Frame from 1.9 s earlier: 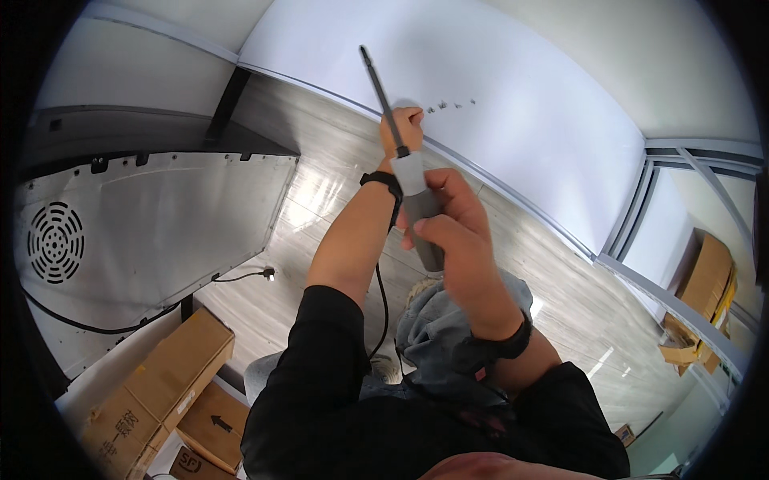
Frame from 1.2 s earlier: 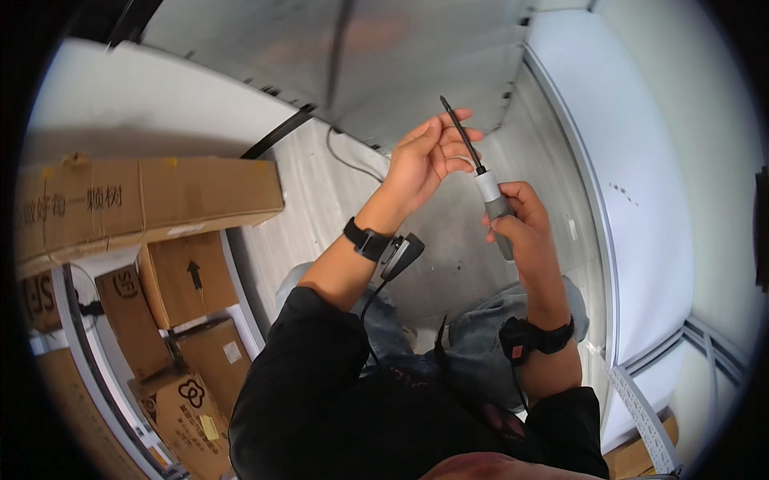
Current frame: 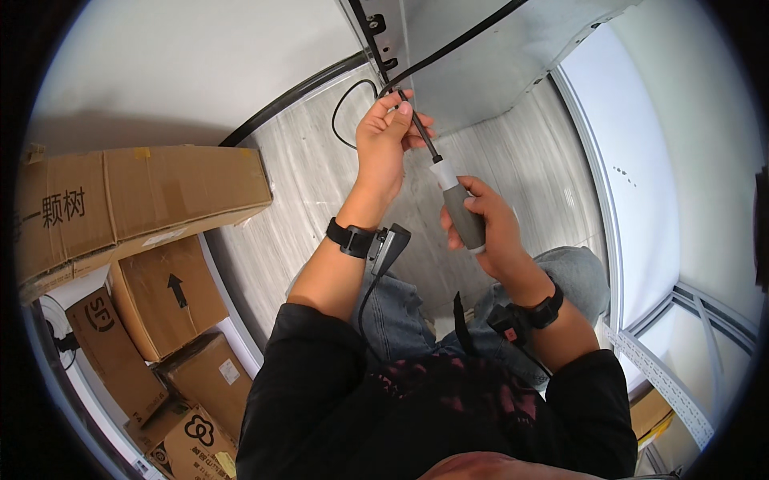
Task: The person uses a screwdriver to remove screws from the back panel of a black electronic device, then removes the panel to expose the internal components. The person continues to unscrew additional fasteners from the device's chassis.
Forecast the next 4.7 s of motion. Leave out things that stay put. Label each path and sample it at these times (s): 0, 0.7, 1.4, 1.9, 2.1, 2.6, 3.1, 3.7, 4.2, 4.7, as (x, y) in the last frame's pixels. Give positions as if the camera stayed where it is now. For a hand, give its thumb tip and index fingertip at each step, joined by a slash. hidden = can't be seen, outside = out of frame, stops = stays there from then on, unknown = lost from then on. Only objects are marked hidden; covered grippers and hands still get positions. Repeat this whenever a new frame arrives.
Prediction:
gray-handled screwdriver: (443, 174) (444, 172) (440, 170) (432, 171) (428, 172) (433, 170) (433, 172) (431, 174) stops
right hand: (471, 198)/(443, 187) (474, 196)/(444, 187) (455, 198)/(446, 178) (436, 205)/(430, 181) (429, 208)/(428, 183) (434, 220)/(440, 181) (437, 229)/(436, 184) (434, 235)/(431, 201) (435, 234)/(435, 198) (439, 235)/(437, 210)

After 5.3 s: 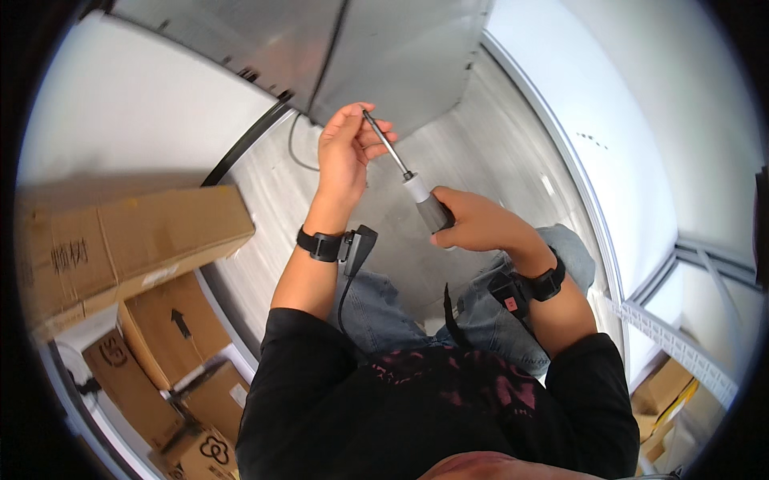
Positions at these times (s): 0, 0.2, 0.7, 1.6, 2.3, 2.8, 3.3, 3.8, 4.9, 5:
gray-handled screwdriver: (416, 187) (470, 179) (591, 161) (584, 147) (435, 167) (386, 185) stops
small metal screw: (363, 109) (444, 89) (570, 110) (576, 126) (576, 126) hidden hidden hidden hidden hidden
left hand: (354, 107)/(372, 104) (430, 85)/(445, 90) (562, 105)/(566, 110) (557, 123)/(562, 119) (378, 121)/(397, 115) (348, 140)/(357, 136) (345, 140)/(352, 134) (346, 138)/(350, 134) (352, 140)/(352, 135) (352, 140)/(352, 135)
right hand: (436, 241)/(439, 218) (481, 234)/(483, 210) (593, 199)/(592, 201) (592, 191)/(589, 188) (459, 208)/(465, 187) (399, 214)/(401, 204) (400, 198)/(394, 202) (401, 196)/(392, 202) (391, 215)/(392, 199) (392, 216)/(391, 199)

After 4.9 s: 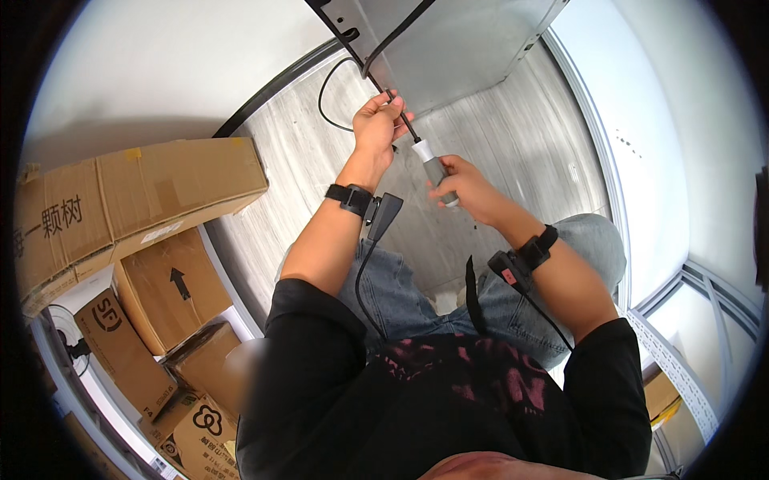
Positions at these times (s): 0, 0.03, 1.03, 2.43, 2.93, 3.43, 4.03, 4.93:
gray-handled screwdriver: (423, 150) (424, 150) (419, 150) (422, 153) (422, 153) (433, 159) (521, 151) (606, 192)
small metal screw: hidden hidden (387, 92) (387, 91) (389, 92) (395, 96) (447, 92) hidden
left hand: (397, 100)/(397, 96) (398, 100)/(397, 96) (399, 101)/(397, 97) (398, 96)/(398, 94) (398, 98)/(399, 95) (392, 97)/(402, 95) (431, 87)/(444, 91) (599, 119)/(599, 117)
right hand: (432, 187)/(432, 170) (432, 188)/(430, 170) (424, 196)/(430, 167) (427, 198)/(433, 177) (429, 196)/(433, 180) (439, 201)/(444, 183) (556, 202)/(547, 181) (608, 211)/(604, 200)

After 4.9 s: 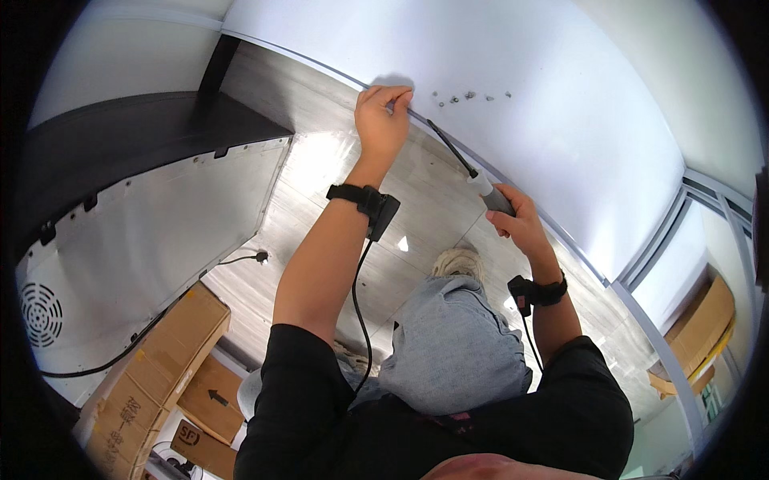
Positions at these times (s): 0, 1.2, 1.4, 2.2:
gray-handled screwdriver: (479, 184) (335, 153) (293, 174) (276, 186)
left hand: (407, 94)/(407, 90) (259, 135)/(280, 122) (230, 145)/(249, 132) (222, 148)/(231, 134)
right hand: (488, 215)/(485, 194) (364, 181)/(361, 154) (319, 202)/(321, 176) (300, 202)/(302, 193)

